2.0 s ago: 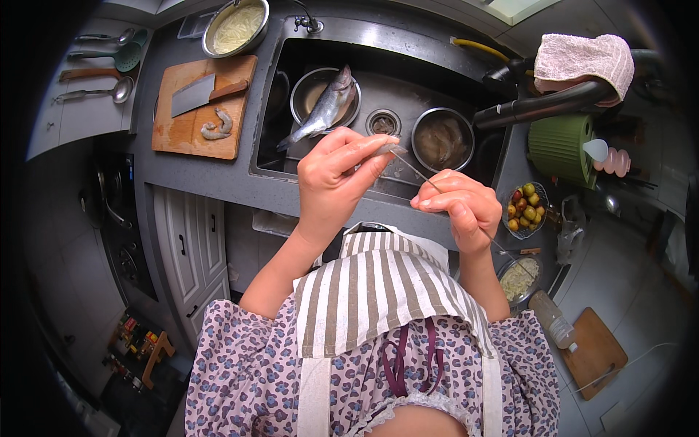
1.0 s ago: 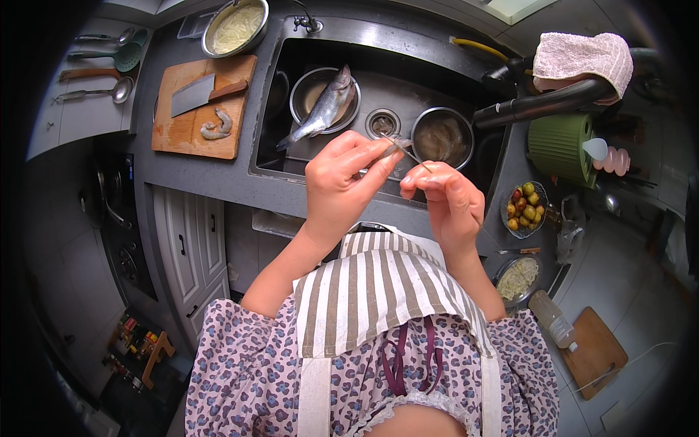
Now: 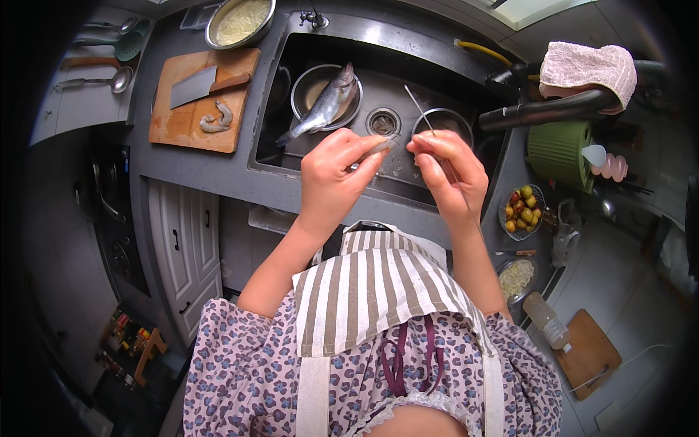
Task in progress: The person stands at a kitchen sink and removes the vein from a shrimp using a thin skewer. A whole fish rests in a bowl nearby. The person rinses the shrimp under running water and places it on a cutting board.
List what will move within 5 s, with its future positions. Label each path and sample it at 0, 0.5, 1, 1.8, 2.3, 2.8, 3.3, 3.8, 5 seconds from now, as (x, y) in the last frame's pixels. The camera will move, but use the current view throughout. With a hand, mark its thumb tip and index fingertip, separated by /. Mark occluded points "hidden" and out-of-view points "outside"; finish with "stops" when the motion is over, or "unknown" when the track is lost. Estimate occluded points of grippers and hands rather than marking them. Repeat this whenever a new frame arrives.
thin metal skewer: (440, 144) (444, 166) (434, 154) (452, 183) (448, 179) (460, 187) (441, 220) (449, 188) (413, 154)
peeled grey shrimp: (377, 147) (372, 160) (380, 142) (242, 154) (217, 128) stops
left hand: (376, 153)/(381, 137) (380, 164)/(383, 147) (372, 153)/(377, 143) (244, 150)/(232, 139) (291, 129)/(282, 110) (393, 148)/(394, 142) (357, 148)/(366, 139) (367, 152)/(362, 134) (238, 113)/(228, 118)
right hand: (422, 159)/(417, 141) (407, 161)/(408, 152) (420, 148)/(406, 145) (396, 154)/(388, 140) (396, 148)/(384, 136) (410, 162)/(393, 151) (438, 179)/(434, 166) (454, 162)/(445, 142) (412, 154)/(407, 150)

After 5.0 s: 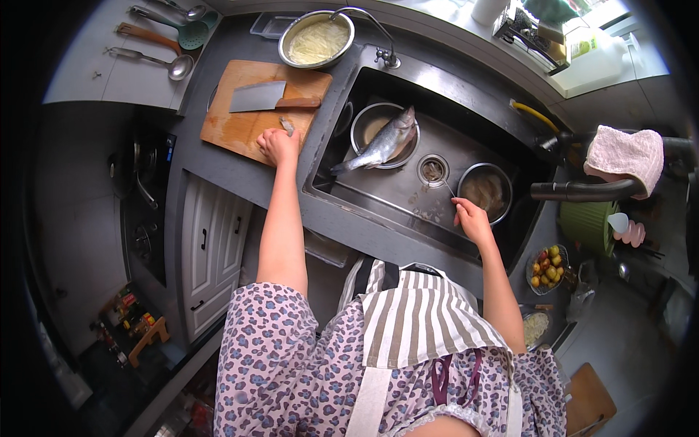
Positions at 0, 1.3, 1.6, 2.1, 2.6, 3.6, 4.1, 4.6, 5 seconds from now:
thin metal skewer: (459, 204) (508, 223) (517, 231) (529, 233) (507, 229) (505, 218) (510, 223) (484, 264) (501, 220)
peeled grey shrimp: (288, 128) (478, 220) (476, 208) (464, 197) (455, 190) (475, 225) (482, 214) (475, 230) (466, 212)
left hand: (297, 133)/(286, 136) (456, 223)/(453, 227) (445, 209)/(440, 215) (435, 204)/(436, 210) (432, 219)/(460, 201) (462, 243)/(478, 236) (455, 218)/(465, 208) (465, 239)/(479, 217) (462, 220)/(462, 206)
right hand: (458, 205)/(454, 200) (485, 232)/(488, 210) (495, 233)/(493, 223) (510, 230)/(504, 214) (481, 226)/(493, 225) (478, 230)/(480, 214) (488, 221)/(481, 221) (481, 208)/(464, 224) (476, 227)/(472, 207)

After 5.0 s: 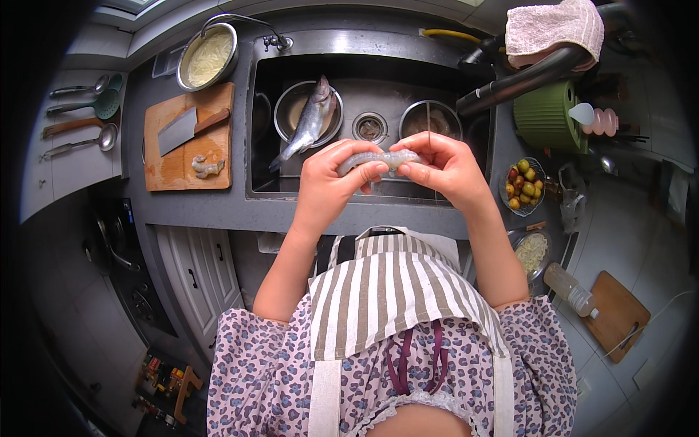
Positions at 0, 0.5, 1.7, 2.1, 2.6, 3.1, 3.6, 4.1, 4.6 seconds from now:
thin metal skewer: (430, 153) (418, 162) (408, 177) (408, 177) (402, 177) (414, 171) (425, 176) (422, 179) (418, 180)
peeled grey shrimp: (380, 160) (368, 147) (351, 137) (353, 139) (360, 144) (359, 144) (359, 142) (364, 142) (376, 147)
left hand: (383, 169)/(380, 154) (378, 159)/(370, 135) (358, 142)/(352, 125) (362, 144)/(354, 128) (370, 149)/(365, 133) (373, 148)/(363, 131) (373, 152)/(360, 130) (374, 151)/(364, 134) (382, 156)/(374, 137)
right hand: (403, 171)/(394, 151) (402, 157)/(400, 124) (395, 176)/(376, 145) (392, 176)/(376, 145) (389, 179)/(375, 149) (394, 166)/(393, 137) (410, 176)/(402, 148) (409, 186)/(397, 154) (407, 182)/(395, 154)

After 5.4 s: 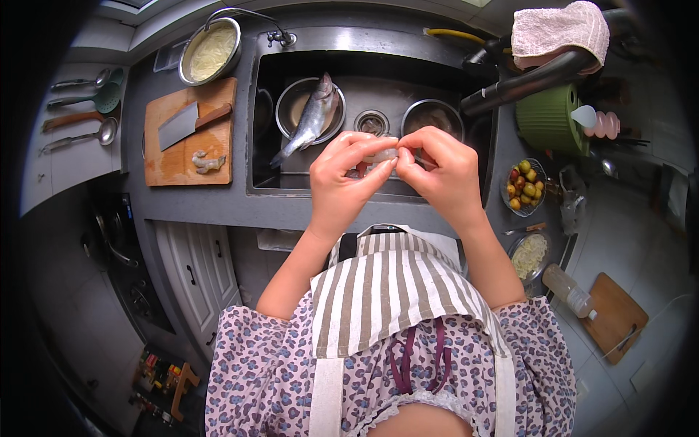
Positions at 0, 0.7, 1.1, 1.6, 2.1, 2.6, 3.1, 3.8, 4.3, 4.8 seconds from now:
thin metal skewer: (428, 165) (458, 132) (435, 150) (404, 174) (405, 175) (406, 176) (407, 176) (389, 188) (403, 180) (404, 180)
peeled grey shrimp: (382, 156) (358, 149) (355, 140) (353, 134) (354, 134) (356, 136) (357, 137) (359, 139) (357, 131) (358, 131)
left hand: (388, 162)/(390, 142) (376, 157)/(367, 135) (366, 150)/(360, 130) (358, 142)/(351, 124) stops
right hand: (400, 157)/(403, 144) (415, 139)/(415, 132) (409, 147)/(399, 125) (414, 179)/(379, 147) (399, 177)/(377, 148) (399, 179)/(378, 148) (399, 178)/(378, 148) (387, 193)/(362, 164) (396, 185)/(374, 155) (395, 183)/(374, 152)

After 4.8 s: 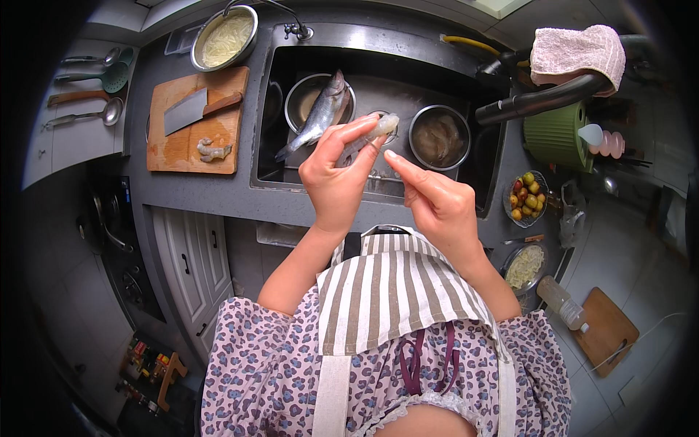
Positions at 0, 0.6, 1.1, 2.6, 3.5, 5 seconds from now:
thin metal skewer: (417, 184) (406, 190) (419, 187) (421, 189) (419, 183) (462, 152)
left hand: (380, 140)/(373, 121) (389, 144)/(381, 123) (385, 140)/(365, 126) (386, 143)/(370, 135) (394, 145)/(378, 128) (334, 132)/(334, 116)
right hand: (407, 185)/(390, 153) (399, 194)/(381, 162) (409, 188)/(393, 158) (412, 192)/(393, 161) (405, 187)/(394, 152) (455, 156)/(448, 141)

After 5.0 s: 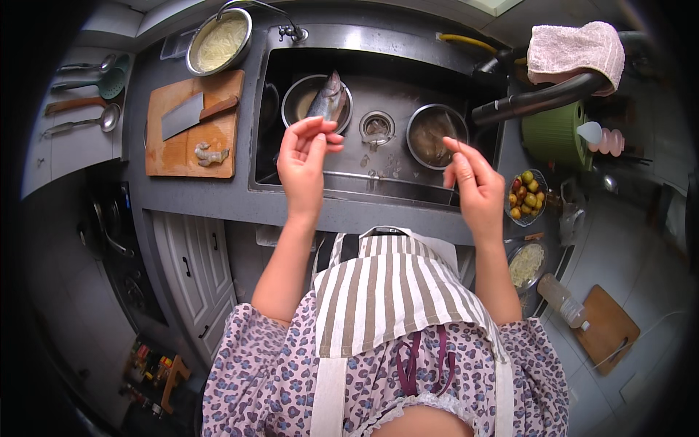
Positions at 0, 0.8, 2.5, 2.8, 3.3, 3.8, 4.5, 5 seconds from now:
thin metal skewer: (459, 153) (452, 196) (456, 183) (458, 202) (441, 202) (447, 201) (447, 204) (448, 206)
peeled grey shrimp: (375, 138) (373, 131) (398, 173) (399, 178) (396, 163) (401, 160) (406, 163) (398, 173)
left hand: (329, 136)/(329, 120) (368, 134)/(370, 132) (399, 189)/(399, 169) (403, 190)/(403, 171) (389, 177)/(398, 157) (391, 173)/(402, 154) (393, 178)/(408, 160) (406, 185)/(404, 163)
right hand: (451, 158)/(444, 142) (451, 202)/(449, 193) (438, 197)/(434, 169) (445, 214)/(440, 183) (439, 215)/(420, 182) (443, 212)/(427, 179) unknown

